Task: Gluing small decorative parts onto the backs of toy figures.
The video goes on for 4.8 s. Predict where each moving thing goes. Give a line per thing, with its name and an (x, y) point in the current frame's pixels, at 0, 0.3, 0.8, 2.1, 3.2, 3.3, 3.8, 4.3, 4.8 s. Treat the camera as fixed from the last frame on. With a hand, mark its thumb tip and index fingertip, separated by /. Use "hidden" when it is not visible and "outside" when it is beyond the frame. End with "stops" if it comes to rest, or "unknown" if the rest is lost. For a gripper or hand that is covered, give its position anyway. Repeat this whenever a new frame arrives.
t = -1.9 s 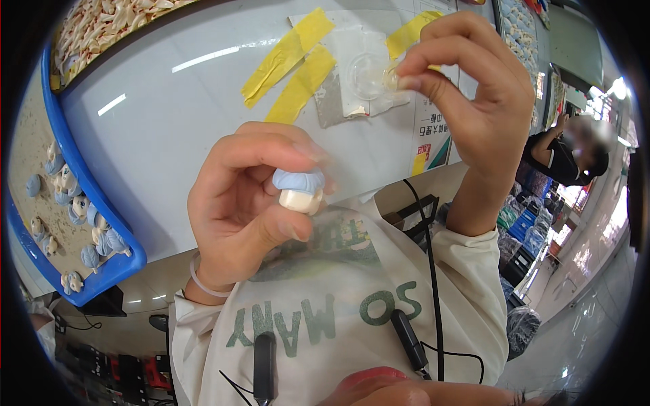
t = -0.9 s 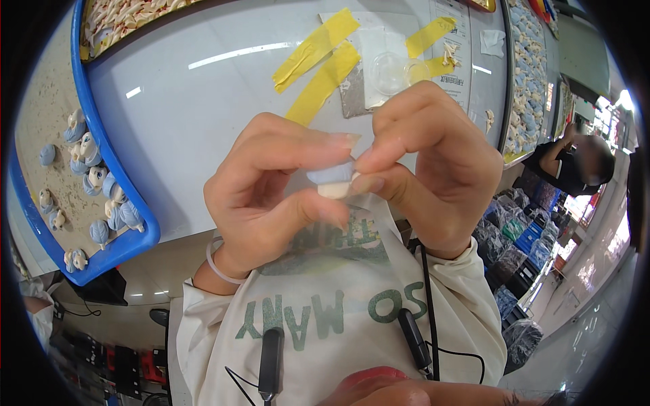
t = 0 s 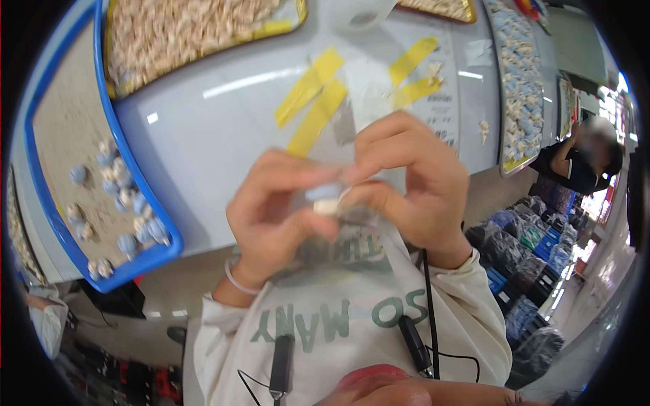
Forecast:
blue and cream toy figure: (325, 198) (381, 199) hidden hidden hidden hidden hidden hidden hidden
left hand: (342, 230)/(322, 173) (345, 230)/(333, 213) (152, 241)/(137, 208) (136, 253)/(127, 248) (342, 219)/(320, 169) (339, 220)/(319, 171) (342, 212)/(324, 167) (350, 219)/(330, 178) (358, 216)/(331, 173)
right hand: (352, 191)/(360, 173) (398, 210)/(398, 148) (526, 120)/(529, 106) (478, 133)/(481, 127) (492, 138)/(497, 130) (488, 131)/(490, 124) (496, 129)/(498, 126) (484, 125)/(484, 122) (483, 120)/(483, 113)

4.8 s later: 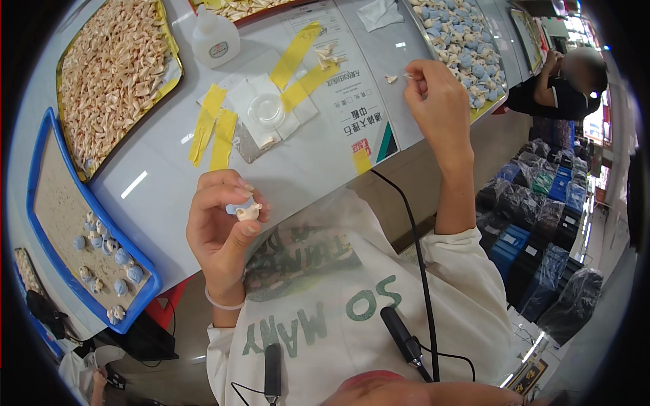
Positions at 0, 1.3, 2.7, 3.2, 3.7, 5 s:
blue and cream toy figure: (244, 208) (229, 206) (248, 221) (251, 216) (247, 211) (241, 209)
small cream decorative part: (408, 76) (277, 110) (263, 214) (257, 212) hidden hidden
left hand: (258, 225)/(238, 192) (231, 225)/(225, 183) (279, 232)/(244, 197) (275, 227)/(244, 196) (268, 219)/(241, 192) (259, 219)/(239, 190)
right hand: (417, 79)/(413, 72) (296, 100)/(286, 90) (272, 208)/(262, 198) (285, 187)/(266, 174) (329, 61)/(324, 52) (364, 56)/(362, 46)

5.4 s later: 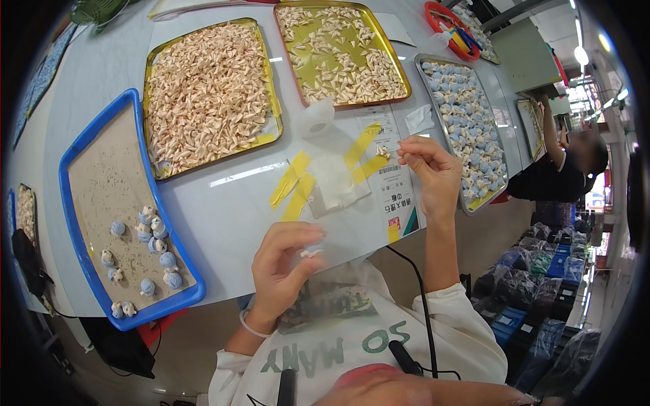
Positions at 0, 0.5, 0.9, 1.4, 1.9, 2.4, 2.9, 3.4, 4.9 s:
blue and cream toy figure: (311, 250) (312, 247) (302, 242) (302, 239) (301, 244) (308, 251) (309, 249) (300, 242) (419, 169)
small cream decorative part: (400, 152) (398, 160) (350, 181) (348, 184) (322, 238) (316, 246) (320, 247) hidden hidden
left hand: (322, 260)/(315, 236) (326, 265)/(309, 233) (317, 252)/(305, 227) (317, 261)/(302, 224) (308, 266)/(297, 228) (319, 270)/(303, 237) (317, 271)/(305, 232) (294, 256)/(296, 221) (303, 251)/(304, 209)
right hand: (406, 155)/(406, 147) (402, 160)/(405, 151) (364, 177)/(361, 169) (361, 179)/(357, 171) (328, 245)/(332, 230) (313, 255)/(320, 238) (321, 254)/(327, 229) (314, 252)/(313, 230) (427, 180)/(433, 157)

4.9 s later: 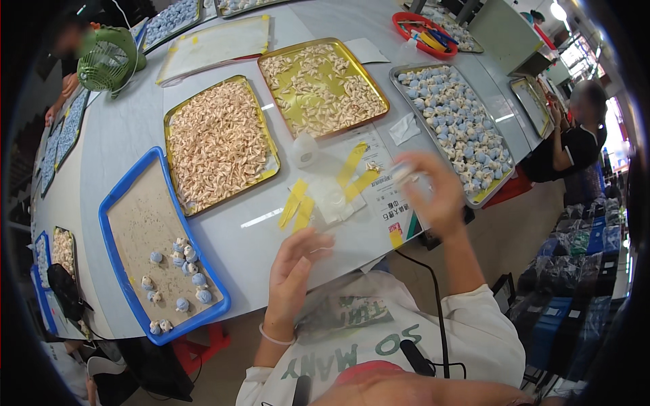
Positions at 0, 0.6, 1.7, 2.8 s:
blue and cream toy figure: (182, 304) (182, 304) (190, 294) (314, 259)
left hand: (307, 258)/(309, 225) (282, 283)/(288, 271) (200, 292)/(186, 276) (317, 266)/(314, 248)
right hand: (415, 183)/(414, 161) (476, 145)/(475, 137) (472, 167)/(481, 186) (439, 175)/(439, 171)

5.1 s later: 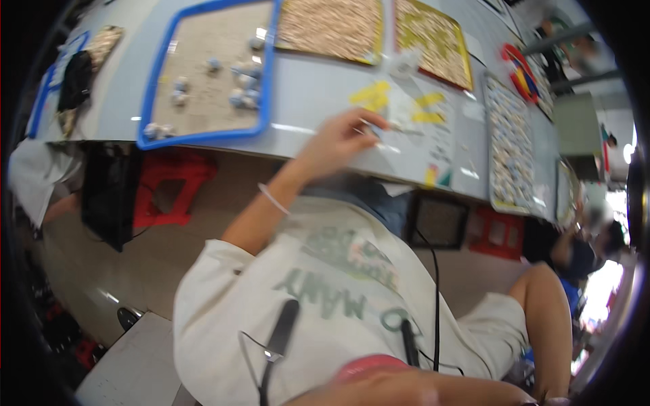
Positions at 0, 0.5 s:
blue and cream toy figure: (366, 127) (381, 131)

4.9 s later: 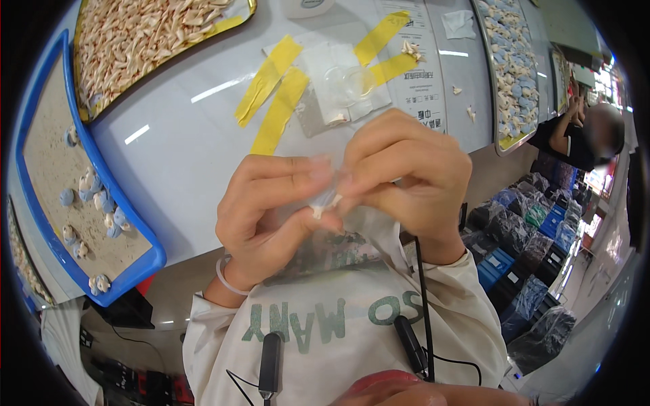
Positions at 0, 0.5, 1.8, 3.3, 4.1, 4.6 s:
blue and cream toy figure: (324, 200) (306, 180) (306, 182) (309, 161) (307, 168) (311, 182)
small cream decorative part: (335, 201) (320, 184) (317, 187) hidden hidden hidden
small cream decorative part: hidden (419, 58) hidden hidden (419, 60) (363, 86)
left hand: (331, 211)/(316, 175) (326, 212)/(299, 160) (331, 217)/(301, 160) (319, 181)/(312, 137) (325, 199)/(316, 146) (331, 214)/(320, 163)
right hand: (350, 183)/(354, 174) (430, 65)/(435, 58) (450, 82)/(455, 70) (455, 84)/(455, 80) (431, 62)/(433, 51) (377, 90)/(379, 75)

